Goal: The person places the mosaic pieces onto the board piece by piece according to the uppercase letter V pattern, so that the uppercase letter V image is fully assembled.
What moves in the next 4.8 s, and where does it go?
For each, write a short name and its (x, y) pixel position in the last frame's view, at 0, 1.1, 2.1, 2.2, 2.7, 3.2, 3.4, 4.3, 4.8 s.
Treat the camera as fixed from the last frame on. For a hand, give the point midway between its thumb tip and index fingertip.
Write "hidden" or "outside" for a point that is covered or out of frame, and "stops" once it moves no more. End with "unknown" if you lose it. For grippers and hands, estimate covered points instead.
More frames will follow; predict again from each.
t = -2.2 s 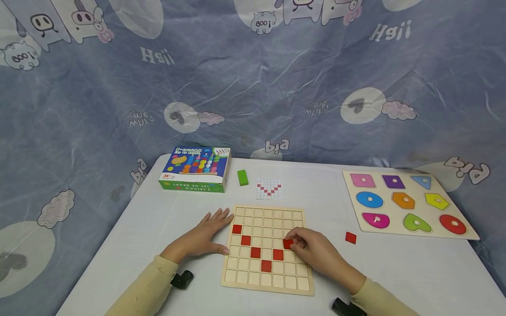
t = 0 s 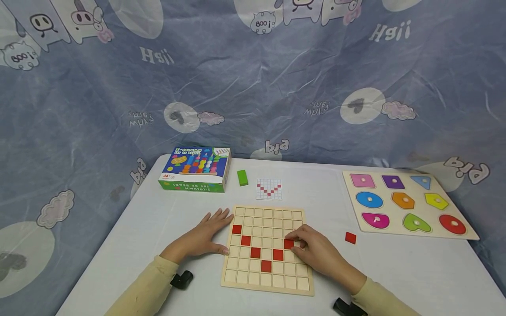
red square mosaic tile: (350, 238) hidden (351, 236) (351, 236) (344, 237) (329, 240) (326, 240) stops
right hand: (294, 244) (324, 240) (355, 239) (355, 239) (349, 241) (334, 241) (331, 242) stops

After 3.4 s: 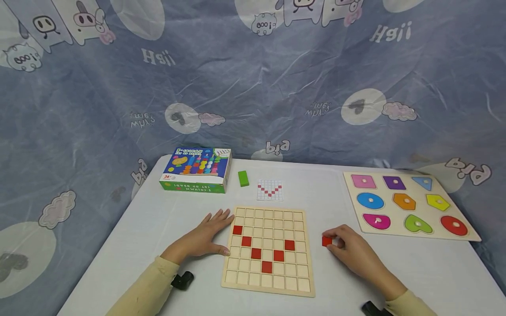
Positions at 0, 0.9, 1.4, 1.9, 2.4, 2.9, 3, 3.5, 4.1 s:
red square mosaic tile: (327, 241) (328, 242) (326, 242) (324, 238) (316, 236) (304, 235) (302, 235) (300, 235) hidden
right hand: (331, 242) (331, 243) (330, 241) (329, 236) (322, 235) (310, 234) stops

